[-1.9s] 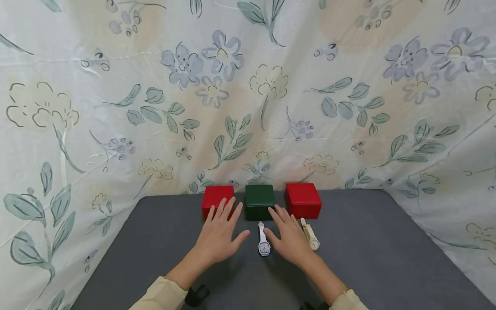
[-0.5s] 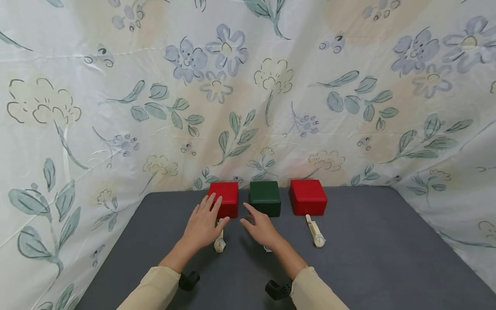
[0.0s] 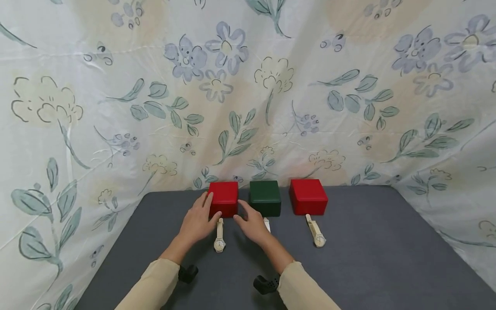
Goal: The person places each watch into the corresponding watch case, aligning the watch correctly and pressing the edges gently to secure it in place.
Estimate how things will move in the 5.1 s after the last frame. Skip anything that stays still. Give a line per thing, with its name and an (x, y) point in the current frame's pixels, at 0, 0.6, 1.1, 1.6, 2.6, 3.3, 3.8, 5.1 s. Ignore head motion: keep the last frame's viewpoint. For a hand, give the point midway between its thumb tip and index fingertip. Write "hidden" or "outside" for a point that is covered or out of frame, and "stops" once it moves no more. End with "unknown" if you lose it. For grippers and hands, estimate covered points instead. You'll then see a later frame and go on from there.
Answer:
left hand: (217, 205) (216, 199) (216, 200) (215, 198) (215, 186) (218, 199) (225, 202) (221, 195)

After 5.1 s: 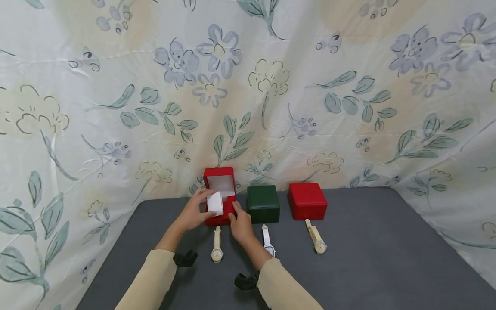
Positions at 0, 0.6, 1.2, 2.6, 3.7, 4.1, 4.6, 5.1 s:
cream watch with round face: (217, 254) (217, 254) (217, 254) (218, 251) (223, 240) (226, 252) (229, 249) (230, 250)
white watch cushion: (215, 204) (207, 217) (202, 227) (203, 231) (208, 241) (214, 241) stops
left hand: (217, 202) (209, 216) (205, 225) (205, 228) (209, 237) (215, 237) (218, 240) (220, 240)
right hand: (232, 208) (227, 215) (220, 227) (218, 242) (223, 224) (221, 225) (223, 224) (225, 221)

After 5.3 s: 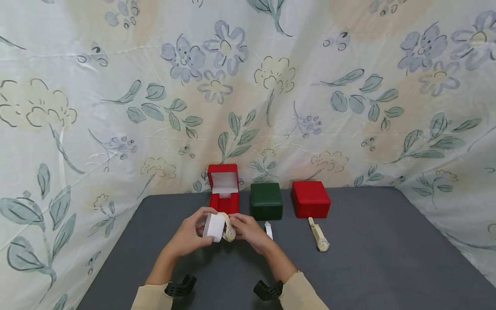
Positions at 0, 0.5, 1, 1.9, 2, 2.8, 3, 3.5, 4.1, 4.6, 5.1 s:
cream watch with round face: (229, 232) (226, 228) (227, 228) (215, 208) (219, 210) (228, 221) (229, 220) (227, 209) (226, 201) stops
white watch cushion: (215, 227) (214, 227) (215, 228) (208, 212) (212, 214) (226, 221) (226, 220) (227, 210) (224, 203) stops
left hand: (217, 227) (219, 226) (221, 227) (209, 210) (213, 212) (225, 221) (226, 220) (226, 210) (224, 201) stops
right hand: (228, 220) (227, 224) (228, 225) (224, 222) (226, 218) (228, 221) (229, 219) (234, 211) (228, 212) stops

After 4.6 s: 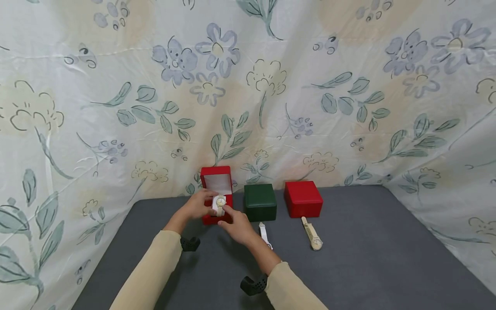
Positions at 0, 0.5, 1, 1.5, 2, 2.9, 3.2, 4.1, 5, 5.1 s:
left hand: (218, 204) (218, 204) (216, 206) (215, 206) (199, 174) (205, 189) (209, 203) (248, 194) (256, 199) (254, 198)
right hand: (221, 214) (220, 216) (218, 221) (218, 220) (223, 217) (231, 211) (227, 212) (263, 194) (274, 203) (275, 204)

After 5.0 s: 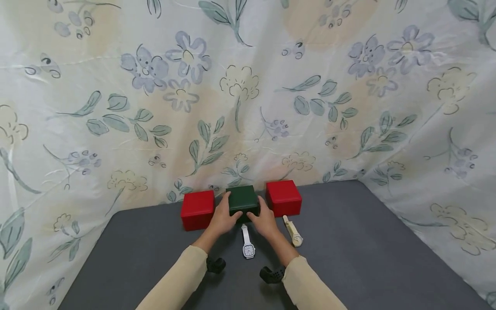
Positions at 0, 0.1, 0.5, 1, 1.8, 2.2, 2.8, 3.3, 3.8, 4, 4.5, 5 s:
white watch cushion: hidden hidden (242, 206) (242, 206) (243, 205) (244, 205) (245, 205) (244, 204) (245, 202) (243, 205) (236, 214) (231, 219)
left hand: (237, 202) (235, 201) (232, 193) (231, 186) (242, 204) (243, 207) (244, 206) (244, 205) (247, 204) (245, 206) (237, 213) (233, 219)
right hand: (255, 204) (256, 205) (252, 209) (250, 212) (252, 213) (252, 212) (252, 212) (252, 213) (251, 215) (251, 214) (253, 211) (255, 214)

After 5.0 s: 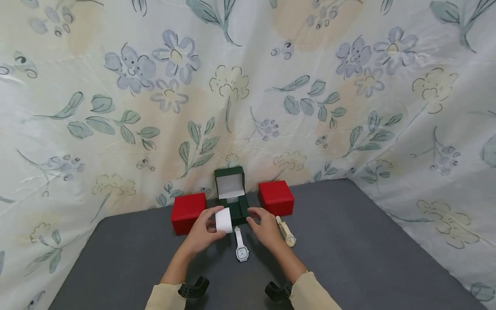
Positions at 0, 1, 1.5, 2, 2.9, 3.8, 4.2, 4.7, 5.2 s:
white watch with square face: (243, 253) (242, 252) (242, 250) (241, 247) (239, 256) (246, 243) (237, 216) (226, 210) (237, 220)
white watch cushion: (223, 220) (223, 223) (224, 225) (227, 233) (229, 245) (238, 242) (229, 222) (218, 214) (233, 221)
left hand: (226, 221) (225, 223) (227, 225) (230, 232) (233, 243) (240, 239) (230, 220) (222, 212) (233, 219)
right hand: (248, 215) (238, 245) (239, 244) (241, 243) (247, 241) (245, 224) (242, 219) (236, 229) (240, 216)

